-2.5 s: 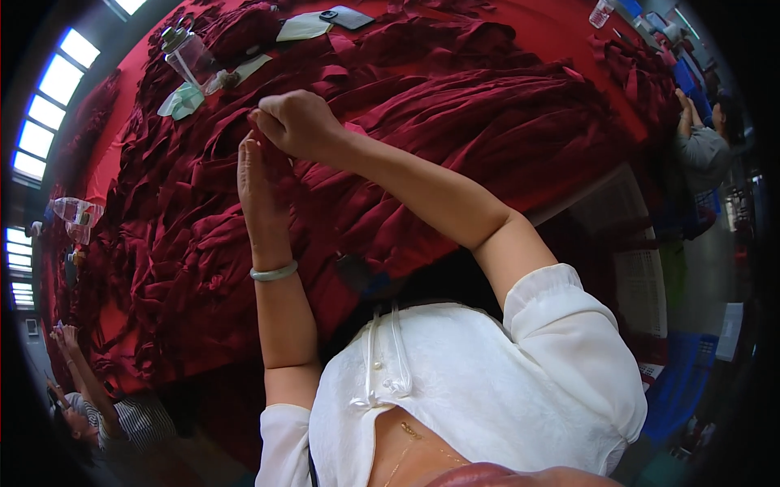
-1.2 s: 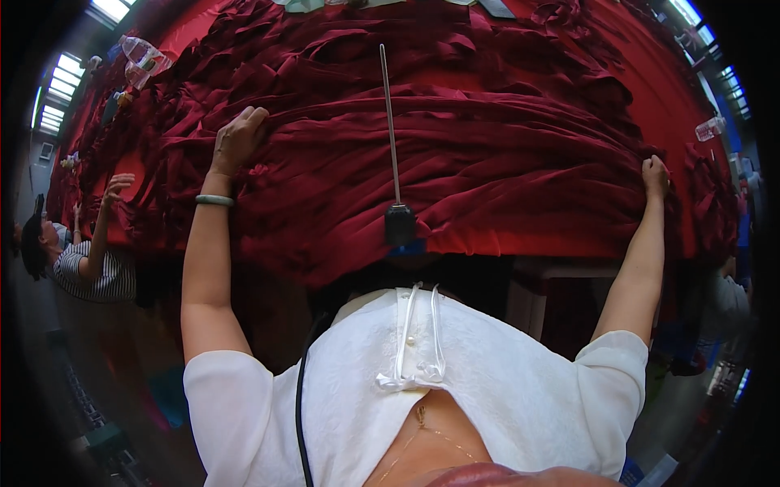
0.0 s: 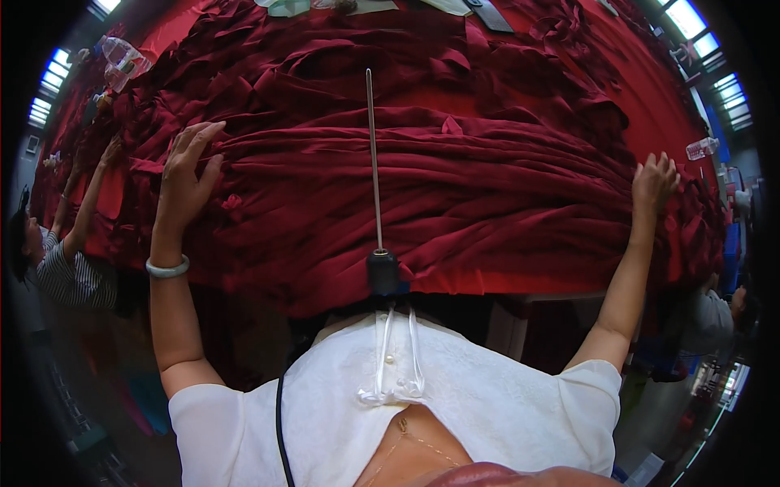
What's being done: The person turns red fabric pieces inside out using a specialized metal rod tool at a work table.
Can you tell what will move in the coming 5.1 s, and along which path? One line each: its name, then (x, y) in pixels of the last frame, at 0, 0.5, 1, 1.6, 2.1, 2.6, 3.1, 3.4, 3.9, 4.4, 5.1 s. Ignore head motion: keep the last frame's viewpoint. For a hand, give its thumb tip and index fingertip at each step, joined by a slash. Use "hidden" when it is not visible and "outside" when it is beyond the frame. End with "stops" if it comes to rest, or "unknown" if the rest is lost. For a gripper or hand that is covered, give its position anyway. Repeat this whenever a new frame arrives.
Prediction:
dark red fabric strip: hidden (449, 44) (451, 15) (436, 16) (378, 47) (424, 59) (369, 102) (365, 115) (373, 105) (370, 64) (374, 75)
left hand: (222, 160)/(228, 121) (291, 162)/(292, 127) (403, 47)/(409, 24) (359, 35)/(358, 24) (389, 62)/(387, 44) (357, 89)/(357, 87) (351, 97)/(374, 82) (352, 117)/(365, 99) (368, 111)/(375, 110) (362, 65)/(358, 63) (365, 67)/(373, 74)
right hand: (641, 160)/(650, 154) (462, 43)/(468, 39) (498, 2)/outside (524, 14)/(525, 5) (397, 50)/(395, 44) (498, 28)/(508, 32) (381, 87)/(399, 92) (376, 111)/(393, 107) (379, 109)/(387, 106) (379, 57)/(386, 55) (385, 80)/(392, 94)

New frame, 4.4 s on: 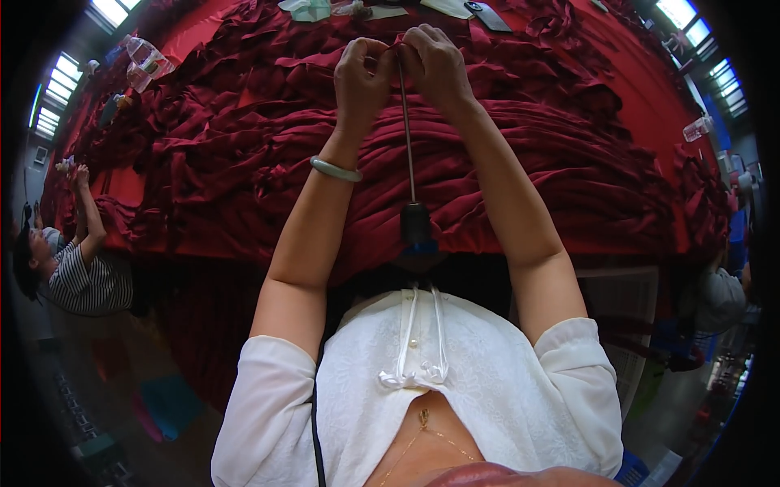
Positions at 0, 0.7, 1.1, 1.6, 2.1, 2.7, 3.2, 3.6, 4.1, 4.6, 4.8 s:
dark red fabric strip: (396, 51) (400, 61) (393, 66) (392, 72) (401, 81) (400, 92) (402, 93) (399, 87) (400, 92) (404, 95) (403, 99)
left hand: (389, 52)/(385, 51) (392, 54)/(398, 60) (384, 64)/(388, 70) (372, 70)/(379, 82) (397, 105)/(399, 107) (386, 57)/(392, 49) (390, 92)/(391, 72) (381, 50)/(394, 53) (386, 69)/(387, 53) (387, 60)/(393, 53) (387, 58)/(389, 56)
right hand: (404, 45)/(409, 43) (409, 65)/(415, 77) (394, 71)/(401, 86) (393, 66)/(403, 82) (406, 63)/(418, 82) (405, 138)/(412, 144) (402, 84)/(416, 94) (402, 124)/(408, 127) (405, 137)/(409, 138) (403, 140)/(414, 148) (405, 140)/(413, 147)

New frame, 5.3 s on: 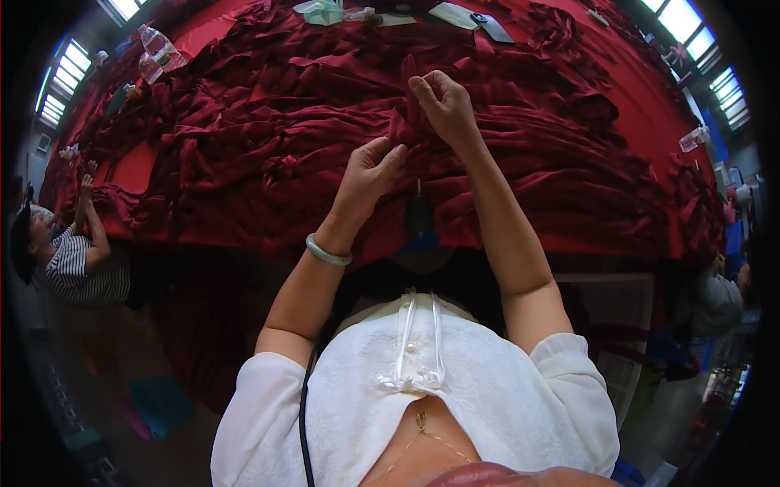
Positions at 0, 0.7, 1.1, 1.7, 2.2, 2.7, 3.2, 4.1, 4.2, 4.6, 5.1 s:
dark red fabric strip: (408, 116) (401, 106) (403, 107) (405, 110) (403, 106) (409, 113) (409, 121) (502, 59) (511, 54) (438, 85) (455, 47)
left hand: (397, 142)/(400, 148) (389, 63)/(391, 71) (396, 60)/(401, 62) (394, 58)/(400, 59) (394, 60)/(398, 64) (399, 62)/(404, 65) (399, 64)/(405, 64) (390, 48)/(382, 52) (390, 62)/(381, 63) (416, 75)/(417, 66) (396, 73)/(396, 68)
right hand: (415, 80)/(420, 98) (404, 90)/(417, 105) (406, 96)/(422, 108) (409, 93)/(422, 108) (407, 94)/(422, 109) (409, 62)/(418, 83) (405, 79)/(421, 91) (627, 37)/(625, 45) (642, 71)/(638, 79) (489, 69)/(496, 46) (626, 39)/(628, 41)

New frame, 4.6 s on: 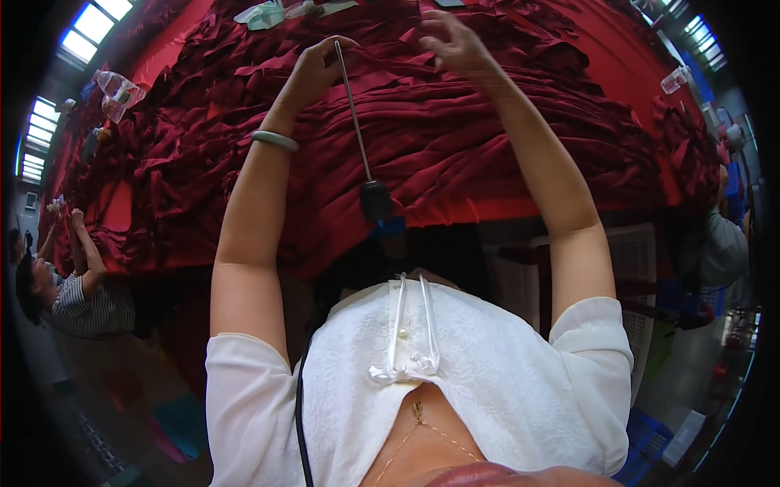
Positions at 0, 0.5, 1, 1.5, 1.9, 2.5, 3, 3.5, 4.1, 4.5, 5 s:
dark red fabric strip: (390, 61) (402, 19) (357, 43) (410, 14) (410, 18) (384, 39) (366, 58) (362, 67) (354, 42) (353, 51) (343, 51)
left hand: (364, 55)/(365, 47) (344, 58)/(344, 52) (345, 47)/(355, 41) (396, 41)/(397, 24) (385, 42)/(394, 48) (367, 20)/(377, 23) (357, 46)/(361, 51) (364, 64)/(367, 67) (353, 45)/(354, 48) (342, 53)/(341, 55) (341, 51)/(345, 58)
right hand: (443, 35)/(447, 10) outside (363, 45)/(361, 46) outside outside (379, 41)/(373, 42) (366, 61)/(366, 60) (366, 68)/(367, 67) (364, 43)/(366, 41) (360, 53)/(362, 52) (350, 43)/(358, 62)

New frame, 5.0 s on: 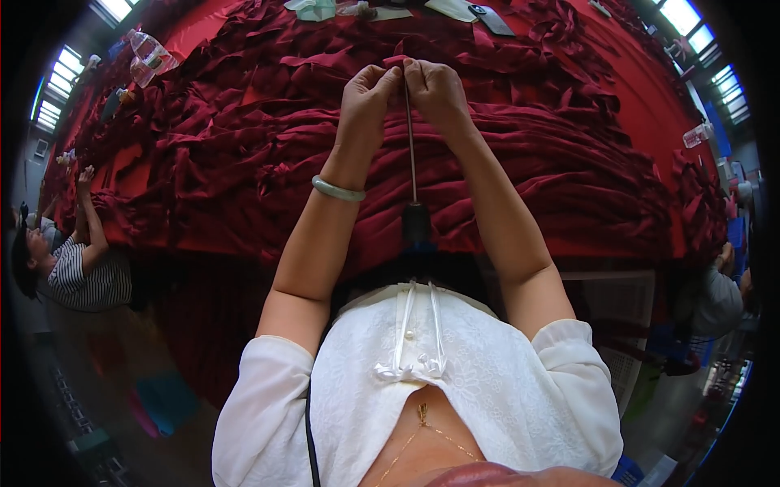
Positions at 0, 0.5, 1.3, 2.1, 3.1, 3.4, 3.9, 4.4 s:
dark red fabric strip: (396, 66) (394, 66) (408, 84) (398, 94) (404, 89) (400, 104) (409, 93) (404, 85)
left hand: (395, 66)/(397, 74) (383, 79)/(394, 91) (376, 113)/(391, 119) (368, 93)/(377, 93) (397, 95)/(402, 105) (384, 118)/(391, 125) (401, 114)/(407, 125) (389, 51)/(400, 57)
right hand: (404, 60)/(407, 79) (395, 48)/(393, 63) (396, 65)/(387, 79) (394, 111)/(406, 96) (417, 92)/(416, 94) (384, 53)/(405, 59) (422, 37)/(420, 52) (396, 100)/(414, 86)

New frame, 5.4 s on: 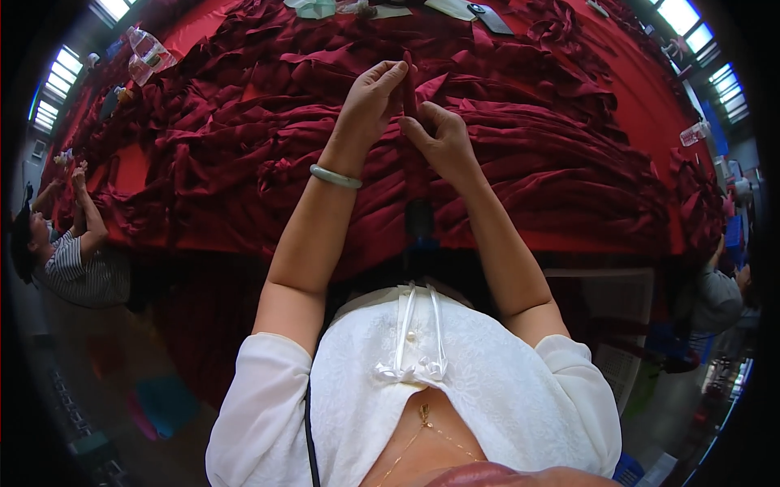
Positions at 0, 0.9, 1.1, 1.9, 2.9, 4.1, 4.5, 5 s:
dark red fabric strip: (409, 105) (401, 100) (403, 106) (408, 124) (416, 140) (455, 109) (451, 117) (451, 117)
left hand: (400, 65)/(411, 65) (394, 66)/(395, 70) (397, 56)/(399, 57) (403, 71)/(410, 73) (401, 58)/(407, 57) (275, 110)/(271, 106) (277, 146)/(286, 118) (330, 75)/(331, 56)
right hand: (403, 120)/(402, 117) (405, 101)/(411, 111) (404, 97)/(410, 110) (411, 70)/(427, 91) (409, 77)/(423, 86) (633, 137)/(635, 138) (640, 147)/(653, 146) (476, 67)/(478, 62)

